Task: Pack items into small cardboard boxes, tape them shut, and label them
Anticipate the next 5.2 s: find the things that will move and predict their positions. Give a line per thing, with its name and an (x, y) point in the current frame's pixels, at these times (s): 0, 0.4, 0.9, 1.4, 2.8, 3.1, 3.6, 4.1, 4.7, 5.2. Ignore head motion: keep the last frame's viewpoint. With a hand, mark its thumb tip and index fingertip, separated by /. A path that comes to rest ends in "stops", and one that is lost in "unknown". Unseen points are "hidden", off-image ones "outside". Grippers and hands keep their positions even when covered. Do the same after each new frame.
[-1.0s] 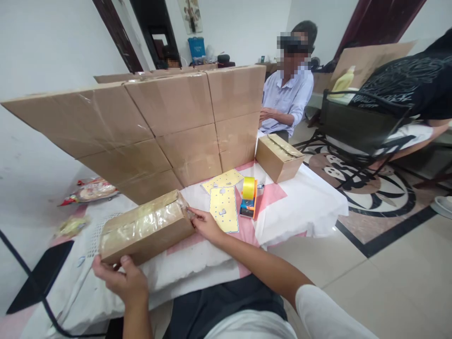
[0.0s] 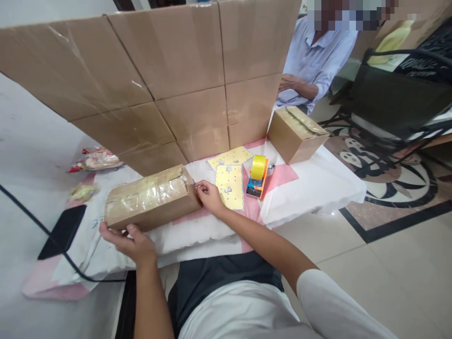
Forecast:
right hand: (195, 187)/(191, 187) (197, 190)/(192, 189) (198, 184)/(198, 182) (193, 182)/(194, 174) (190, 183)/(188, 181) (190, 184)/(188, 180) (194, 179)/(188, 182) (189, 184)/(188, 186) (193, 181)/(192, 178) (190, 182)/(189, 179)

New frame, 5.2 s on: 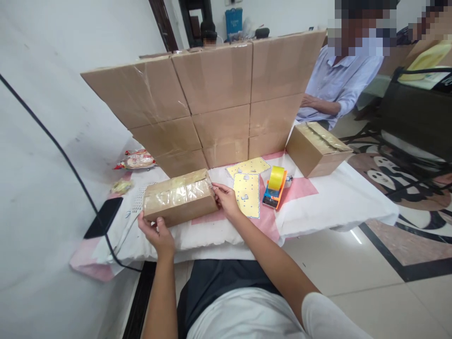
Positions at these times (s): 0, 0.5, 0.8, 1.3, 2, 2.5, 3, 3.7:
small label sticker: (212, 186) (223, 183) (219, 193) (218, 191) (216, 189) (215, 190) (213, 189) (210, 189)
right hand: (213, 187)/(211, 184) (223, 186)/(220, 184) (223, 196)/(220, 192) (218, 187)/(224, 185) (215, 185)/(221, 186) (214, 187)/(213, 191) (214, 190)/(211, 188) (208, 191)/(207, 190)

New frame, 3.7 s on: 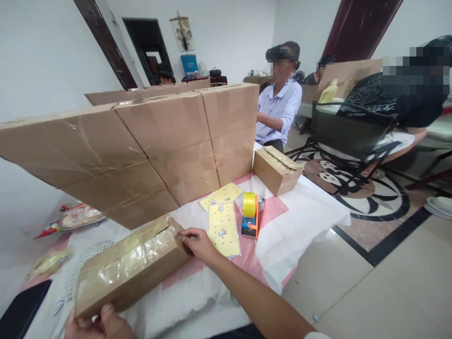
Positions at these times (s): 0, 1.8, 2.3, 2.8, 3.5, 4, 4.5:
small taped cardboard box: hidden (129, 268) (112, 283) (225, 255) (296, 190) (281, 179) (281, 179)
small label sticker: (181, 235) (180, 239) (172, 259) hidden hidden hidden (294, 199)
right hand: (178, 239)/(177, 236) (176, 236)/(179, 240) (158, 299)/(163, 255) (267, 316)/(299, 244) (297, 217)/(333, 197) (279, 205)/(307, 188) (287, 216)/(288, 218)

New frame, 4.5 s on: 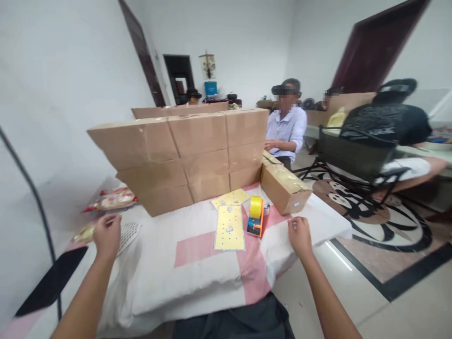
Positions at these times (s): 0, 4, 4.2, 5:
red and clear snack packet: (113, 201) hidden (99, 200) (171, 216)
right hand: (290, 220)/(291, 223) (188, 251)/(196, 227) unknown

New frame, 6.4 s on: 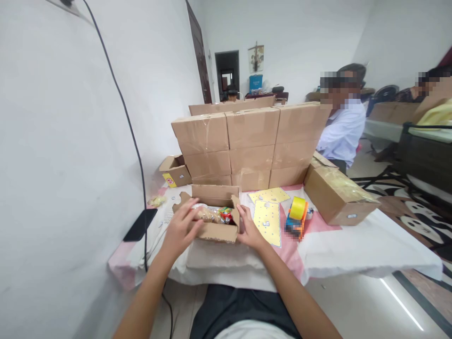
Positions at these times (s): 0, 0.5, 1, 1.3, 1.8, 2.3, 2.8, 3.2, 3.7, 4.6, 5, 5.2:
orange tape dispenser with yellow tape: (297, 218) (297, 218) (297, 218) (297, 218) (297, 218) (296, 216) (282, 214) (271, 206) (273, 208) (279, 209) (276, 213) (272, 218)
left hand: (200, 220)/(201, 205) (193, 210)/(181, 196) (198, 212)/(208, 200) (215, 227)/(212, 207) (214, 227)/(214, 212) (214, 226)/(216, 212) (222, 230)/(222, 218) (271, 220)/(265, 214) (275, 217)/(278, 222) (278, 241)/(276, 244) (276, 239)/(274, 240) (276, 237)/(276, 238)
right hand: (230, 233)/(235, 204) (231, 233)/(234, 208) (235, 212)/(235, 198) (235, 213)/(234, 204) (239, 214)/(235, 204) (299, 204)/(301, 202) (278, 204)/(278, 203) (284, 193)/(270, 199) (286, 197)/(278, 208) (297, 195)/(287, 201) (291, 193)/(279, 198) (278, 200)/(267, 206)

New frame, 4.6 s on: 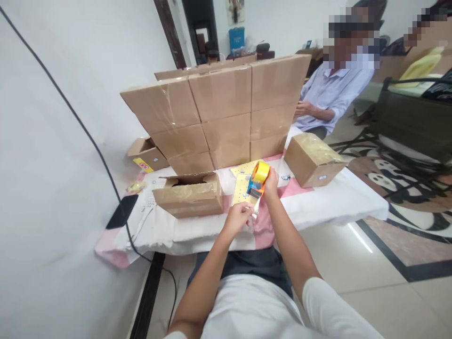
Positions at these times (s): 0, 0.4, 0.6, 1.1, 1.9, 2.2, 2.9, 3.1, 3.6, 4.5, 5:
small cardboard box with flaps: (189, 196) (189, 196) (189, 196) (189, 196) (189, 196) (189, 196) (197, 195) (201, 196) stops
orange tape dispenser with yellow tape: (258, 180) (255, 184) (250, 189) (248, 198) (268, 188) (259, 187) stops
strip of clear tape: (255, 205) (252, 208) (250, 208) (251, 224) (237, 204) (237, 205) (172, 177) (158, 183) (165, 179) (168, 184) (169, 185)
left hand: (255, 209)/(254, 211) (253, 207)/(253, 208) (252, 206)/(253, 206) (253, 218)/(258, 219) (236, 202)/(237, 191) (234, 206)/(221, 179) (162, 200)/(155, 191) (169, 188)/(164, 172) (172, 187)/(164, 175) (171, 189)/(157, 179) (171, 190)/(172, 191)
right hand: (273, 164)/(265, 172) (268, 163)/(257, 170) (255, 172)/(245, 178) (255, 193)/(238, 193) (266, 189)/(270, 183) (255, 188)/(253, 184) (171, 167)/(173, 173) (141, 183)/(144, 188) (155, 176)/(160, 176) (163, 178)/(165, 178) (170, 180)/(168, 181)

